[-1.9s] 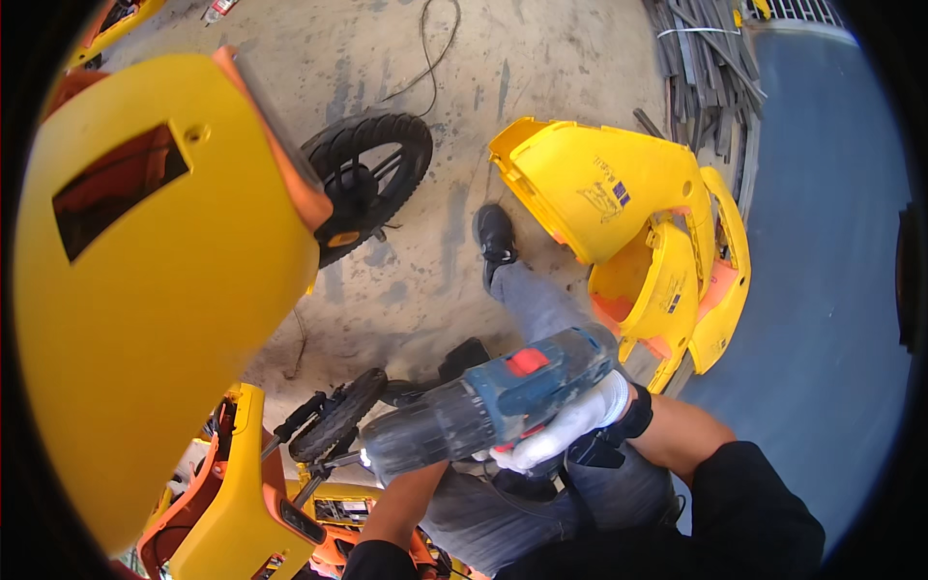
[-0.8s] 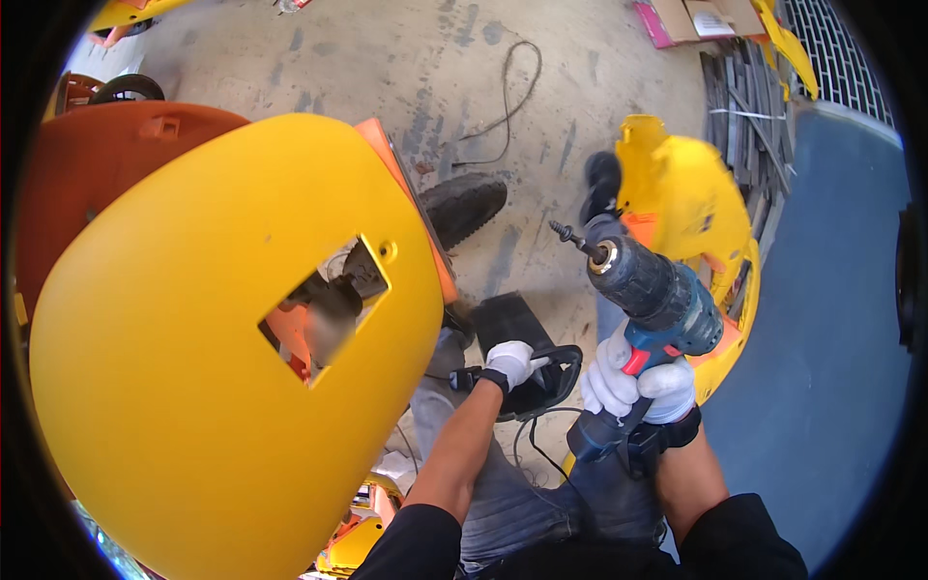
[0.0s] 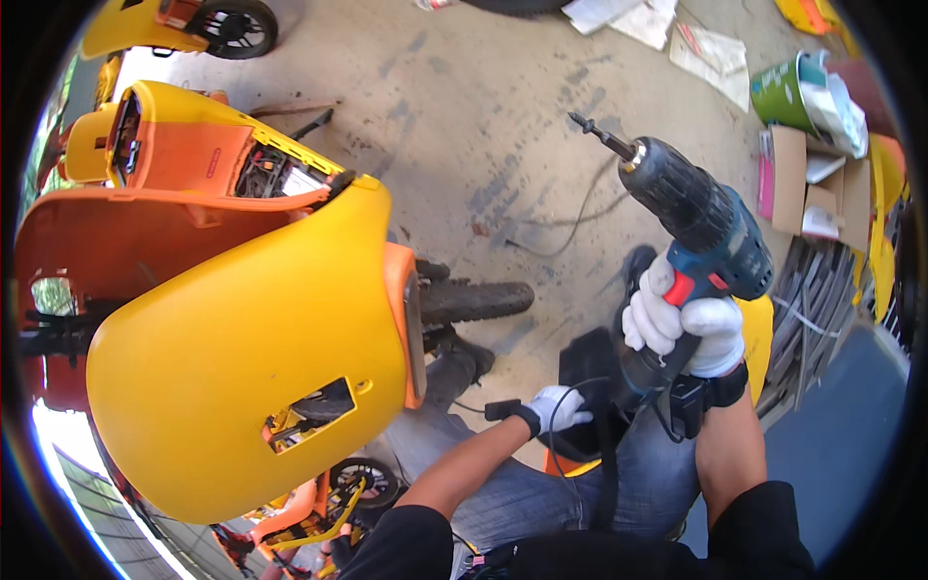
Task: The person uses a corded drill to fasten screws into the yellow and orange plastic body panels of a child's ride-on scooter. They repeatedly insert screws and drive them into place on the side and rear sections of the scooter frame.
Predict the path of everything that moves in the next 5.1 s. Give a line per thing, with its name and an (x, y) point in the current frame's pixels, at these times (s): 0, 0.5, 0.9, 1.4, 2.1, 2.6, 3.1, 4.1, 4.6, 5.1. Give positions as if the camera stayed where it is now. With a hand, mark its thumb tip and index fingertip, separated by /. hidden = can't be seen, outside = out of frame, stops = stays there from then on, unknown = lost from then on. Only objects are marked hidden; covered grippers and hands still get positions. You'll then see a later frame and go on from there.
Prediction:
blue and black power drill: (703, 239) (628, 171) (630, 186) (640, 186) (677, 204) (573, 170) (524, 161) (443, 210) (439, 207) (423, 208)
black plastic box stool: (592, 389) (587, 380) (600, 309) stops
yellow scooter front fairing with orange trim: (254, 355) (254, 355) (254, 355) (234, 344) (246, 358) (231, 372) (259, 361) (299, 437) (302, 459) (314, 480)
left hand: (589, 417)/(576, 409) (590, 383)/(580, 375) (491, 339)/(497, 330) (369, 360)/(331, 365) (317, 430)/(335, 433) (231, 472)/(260, 481) (200, 441)/(219, 429) (279, 477)/(256, 458) (259, 492)/(235, 477) (245, 497)/(220, 487)
right hand: (703, 323)/(661, 276) (626, 243)/(584, 212) (627, 237)/(580, 207) (636, 242)/(594, 216) (657, 247)/(622, 219) (561, 216)/(527, 195) (511, 193)/(491, 182) (439, 227)/(427, 230) (426, 217)/(414, 221) (410, 217)/(401, 224)

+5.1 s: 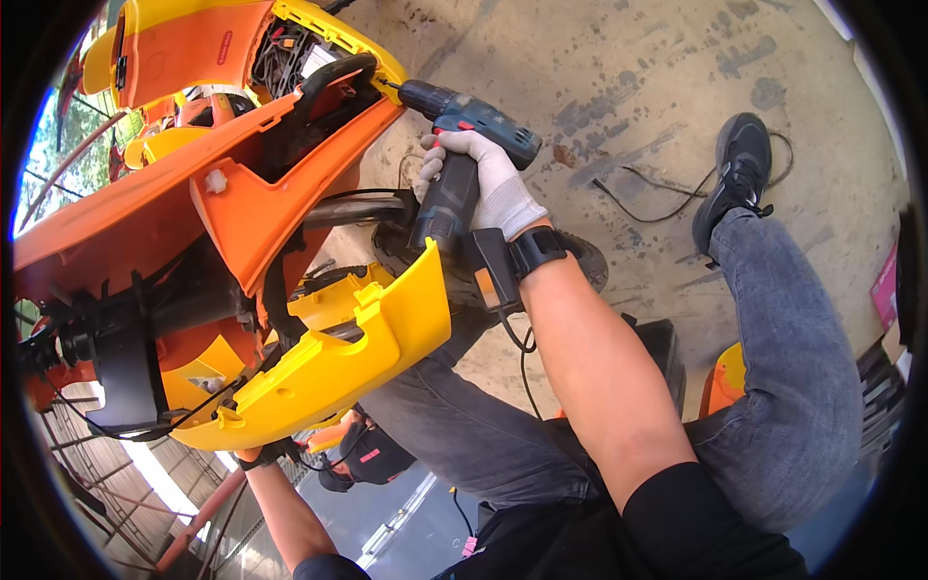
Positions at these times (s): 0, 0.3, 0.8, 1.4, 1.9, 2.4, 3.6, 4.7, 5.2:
blue and black power drill: (468, 125) (467, 123) (466, 121) (462, 124) (451, 134) (458, 124) (450, 120) (447, 118) (440, 120)
yellow scooter front fairing with orange trim: (319, 377) (307, 377) (307, 378) (312, 375) (354, 335) (307, 372) (289, 381) stops
left hand: (242, 399)/(222, 388) (234, 401)/(218, 390) (219, 414)/(215, 398) (208, 415)/(207, 399) (209, 403)/(210, 384) (208, 407)/(207, 388) (201, 402)/(202, 386) (223, 414)/(225, 403) (226, 415)/(229, 405)
right hand: (446, 136)/(432, 143) (441, 131)/(430, 138) (439, 129)/(430, 138) (433, 128)/(423, 135) (435, 122)/(426, 128) (430, 127)/(420, 137) (406, 124)/(399, 138) (399, 128)/(396, 137) (394, 128)/(388, 137)

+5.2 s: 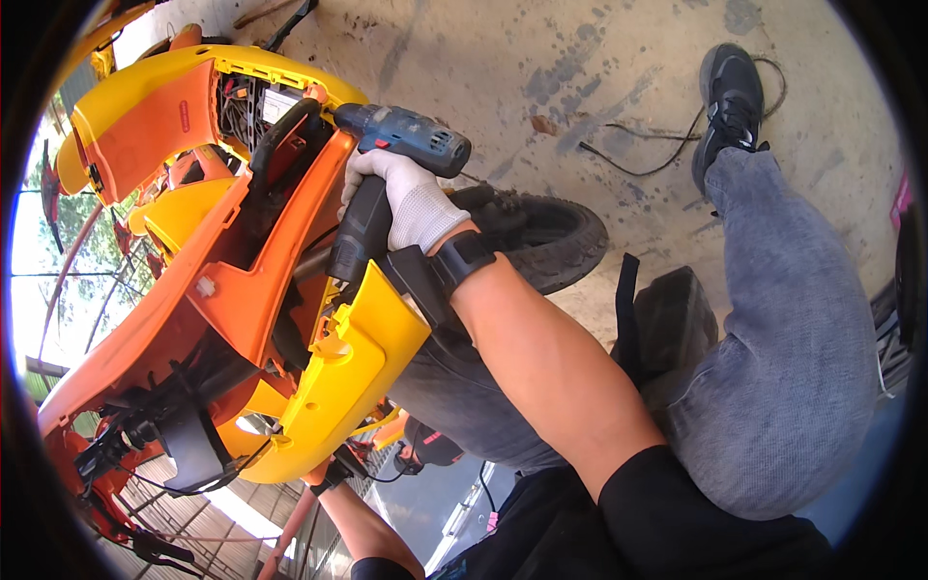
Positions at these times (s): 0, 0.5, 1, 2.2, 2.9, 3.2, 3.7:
blue and black power drill: (399, 138) (402, 134) (417, 110) (631, 140) (509, 249) (515, 270) (500, 245)
yellow scooter front fairing with orange trim: (334, 394) (332, 382) (333, 364) (269, 548) stops
left hand: (285, 440)/(286, 431) (291, 435)/(293, 426) (297, 420)/(300, 413) (343, 401)/(357, 374) (256, 420)/(272, 396) (266, 417)/(282, 402) (241, 435)/(282, 378)
right hand: (357, 160)/(354, 170) (359, 158)/(354, 170) (379, 138)/(375, 148) (593, 317)/(555, 232) (525, 342)/(485, 307) (530, 353)/(501, 324) (530, 328)/(492, 290)

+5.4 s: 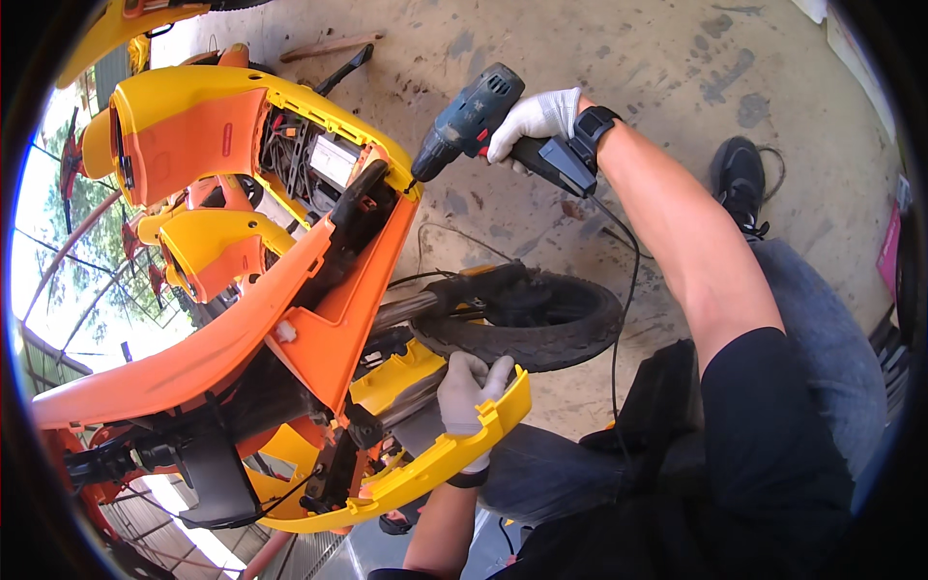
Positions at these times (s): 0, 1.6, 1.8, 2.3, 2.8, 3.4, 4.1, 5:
blue and black power drill: (473, 119) (449, 109) (450, 114) outside hidden (798, 457) (762, 387) hidden
black plastic box stool: (660, 399) (660, 399) (660, 399) (660, 399) (660, 399) (660, 399) (648, 448) (796, 307)
yellow scooter front fairing with orange trim: (399, 481) (423, 488) (424, 485) (381, 466) (337, 496) stops
left hand: (505, 362)/(482, 373) (518, 362)/(490, 376) (519, 363)/(490, 375) (515, 354)/(492, 334) (562, 400)/(581, 389) (626, 437)/(627, 425) (643, 461)/(639, 449) (822, 354)/(812, 342)
right hand: (489, 156)/(491, 160) (487, 142)/(478, 136) (493, 139)/(465, 130) (550, 15)/(545, 15) (771, 66)/(753, 52) (726, 480)/(738, 427) (701, 457)/(705, 432) unknown

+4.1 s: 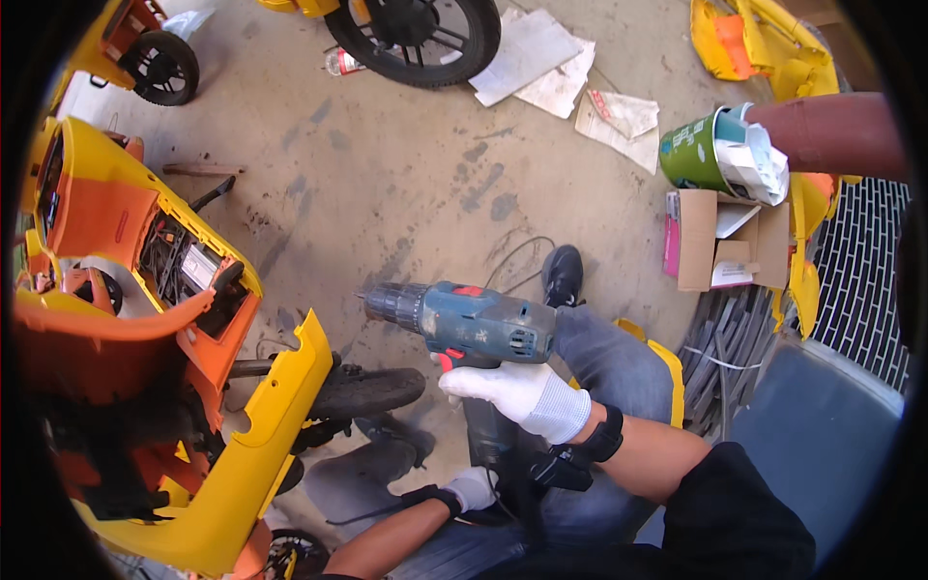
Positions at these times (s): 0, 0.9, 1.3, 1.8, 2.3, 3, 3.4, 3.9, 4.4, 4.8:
blue and black power drill: (471, 326) (633, 195) (622, 146) (418, 24) (390, 3) outside outside outside outside outside
black plastic box stool: (500, 486) (538, 316) (517, 303) (503, 299) (490, 252) (453, 221) stops
left hand: (499, 495)/(491, 489) (571, 326)/(560, 323) (509, 285)/(499, 281) (586, 260)/(584, 265) (578, 249)/(566, 245) (333, 53)/(344, 54) (285, 10)/(298, 7) outside outside outside
right hand: (451, 378)/(453, 370) (624, 201)/(601, 199) (614, 152)/(592, 159) (412, 34)/(417, 65) (393, 19)/(387, 41) outside outside outside/(382, 2) outside outside

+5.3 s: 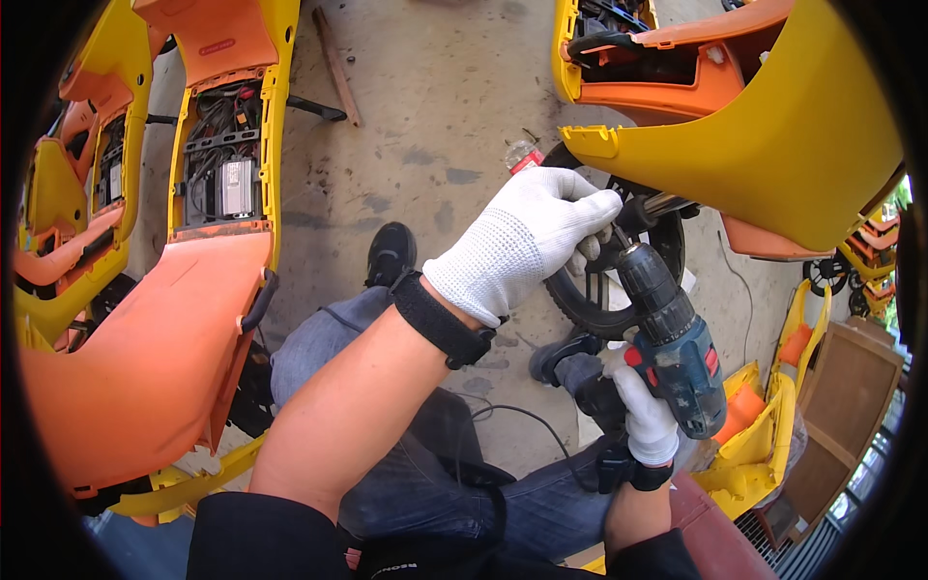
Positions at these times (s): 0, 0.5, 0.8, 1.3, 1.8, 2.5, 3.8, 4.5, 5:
blue and black power drill: (671, 351) (656, 358) (674, 340) (649, 317) (570, 213) (537, 202) (542, 151) (545, 144) (536, 139)
yellow scooter front fairing with orange trim: (783, 138) (783, 138) (783, 138) (783, 138) (783, 138) (772, 174) (746, 334) (732, 324) (725, 318)
left hand: (618, 197)/(608, 223) (612, 199)/(603, 231) (623, 195)/(616, 223) (617, 177)/(603, 190) (466, 26)/(496, 73) (665, 185)/(647, 128) (707, 358)/(707, 315) (700, 350)/(698, 291) (696, 344)/(692, 284)
right hand: (619, 366)/(630, 347) (632, 359)/(634, 340) (624, 363)/(632, 336) (626, 356)/(614, 324) (577, 247)/(547, 221) (533, 229)/(512, 219) (508, 139)/(501, 140) (516, 123)/(513, 122) (521, 116)/(520, 114)

